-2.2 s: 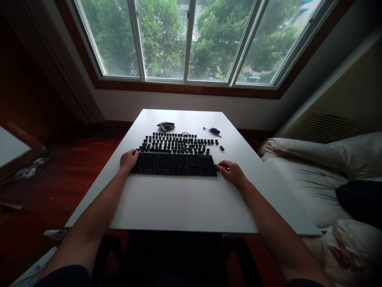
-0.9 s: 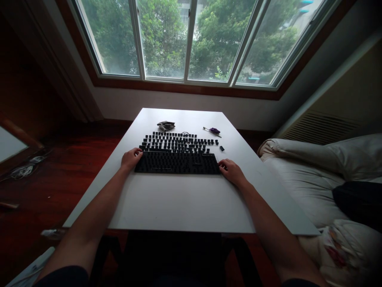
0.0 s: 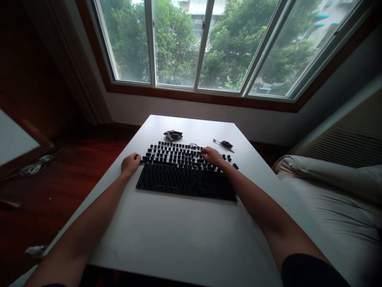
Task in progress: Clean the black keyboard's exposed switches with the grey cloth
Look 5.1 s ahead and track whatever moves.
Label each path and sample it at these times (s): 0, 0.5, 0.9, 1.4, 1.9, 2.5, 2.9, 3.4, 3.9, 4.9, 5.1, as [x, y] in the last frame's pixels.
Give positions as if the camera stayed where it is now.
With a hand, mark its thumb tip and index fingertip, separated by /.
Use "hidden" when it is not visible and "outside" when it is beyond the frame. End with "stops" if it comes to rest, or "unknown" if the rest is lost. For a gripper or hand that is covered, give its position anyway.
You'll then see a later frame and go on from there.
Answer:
grey cloth: [173, 136] [173, 136] [172, 135] [171, 134] [181, 159] [180, 164] [178, 164] [160, 162] [147, 163] [168, 165] [148, 165]
left hand: [140, 156]/[140, 158] [137, 154]/[139, 155] [137, 153]/[139, 155] [147, 147]/[148, 143] [174, 158]/[172, 156] [175, 154]/[178, 153] [176, 157]/[178, 151] [143, 166]/[142, 168] [142, 171]/[143, 169] [140, 172]/[144, 164] [142, 172]/[144, 164]
right hand: [203, 155]/[201, 155] [168, 140]/[168, 134] unknown

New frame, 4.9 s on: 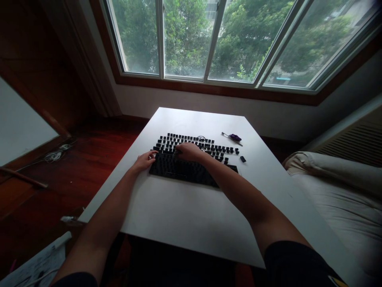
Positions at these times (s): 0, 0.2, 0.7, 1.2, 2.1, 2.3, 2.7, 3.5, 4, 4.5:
grey cloth: [178, 155] [161, 154] [181, 157] [221, 166] [162, 159] [173, 160] [217, 167] [219, 170] [179, 163] [154, 160]
right hand: [179, 157]/[178, 154] [162, 156]/[160, 152] [183, 160]/[179, 158] [224, 168]/[219, 166] [164, 158]/[160, 155] [174, 159]/[171, 159] [221, 168]/[214, 167] [220, 174]/[217, 170] [179, 164]/[178, 161] [154, 161]/[152, 158]

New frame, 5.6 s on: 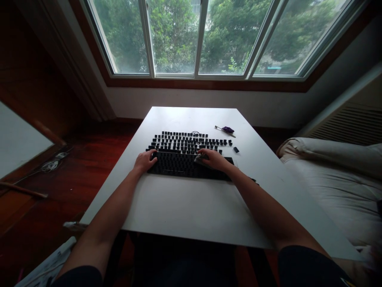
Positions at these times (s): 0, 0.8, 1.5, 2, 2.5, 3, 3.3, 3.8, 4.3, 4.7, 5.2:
grey cloth: [199, 159] [191, 161] [157, 161] [178, 162] [154, 162] [180, 164] [206, 165] [232, 165] [229, 162] [239, 163] [244, 164]
right hand: [202, 160]/[199, 155] [196, 163]/[188, 160] [161, 161]/[155, 159] [181, 163]/[175, 162] [158, 162]/[155, 160] [184, 166]/[181, 164] [211, 167]/[206, 165] [237, 168]/[235, 168] [230, 164]/[232, 163] [237, 164]/[241, 164] [242, 165]/[245, 165]

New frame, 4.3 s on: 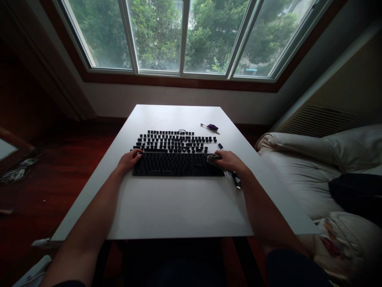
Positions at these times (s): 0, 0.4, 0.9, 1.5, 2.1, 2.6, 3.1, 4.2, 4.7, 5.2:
grey cloth: [213, 159] [222, 159] [226, 160] [223, 154] [218, 156] [212, 158] [222, 160] [214, 162] [209, 165] [203, 158]
right hand: [213, 160]/[215, 159] [220, 160]/[223, 159] [224, 160]/[227, 161] [221, 156]/[225, 157] [217, 158]/[218, 157] [213, 160]/[213, 159] [225, 161]/[224, 160] [215, 164]/[216, 165] [209, 165]/[209, 166] [206, 163]/[204, 153]

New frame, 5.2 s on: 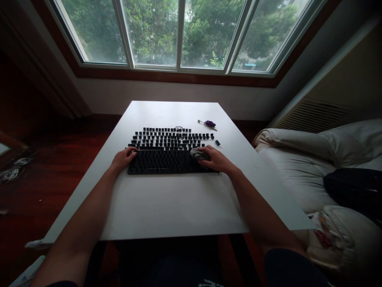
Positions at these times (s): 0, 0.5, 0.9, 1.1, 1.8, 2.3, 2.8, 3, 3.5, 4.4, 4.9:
grey cloth: [198, 155] [192, 158] [189, 162] [188, 163] [197, 159] [204, 156] [216, 157] [216, 160] [206, 160] [215, 161] [200, 159]
right hand: [201, 160]/[199, 150] [195, 162]/[194, 154] [190, 170]/[187, 160] [189, 170]/[185, 158] unknown

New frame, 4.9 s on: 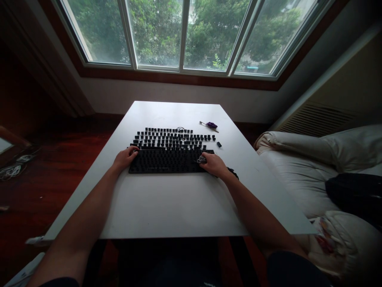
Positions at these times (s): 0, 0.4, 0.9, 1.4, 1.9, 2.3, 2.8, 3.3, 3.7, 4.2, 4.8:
grey cloth: [202, 160] [195, 162] [206, 163] [197, 162] [193, 164] [188, 163] [172, 163] [145, 164] [131, 165] [138, 168] [171, 167]
right hand: [202, 164]/[202, 160] [196, 167]/[194, 163] [206, 166]/[205, 163] [203, 164]/[195, 161] [198, 168]/[191, 160] [191, 165]/[185, 160] [174, 166]/[169, 162] [147, 167]/[141, 163] [134, 166]/[125, 162] [142, 168]/[138, 167] [176, 170]/[168, 168]

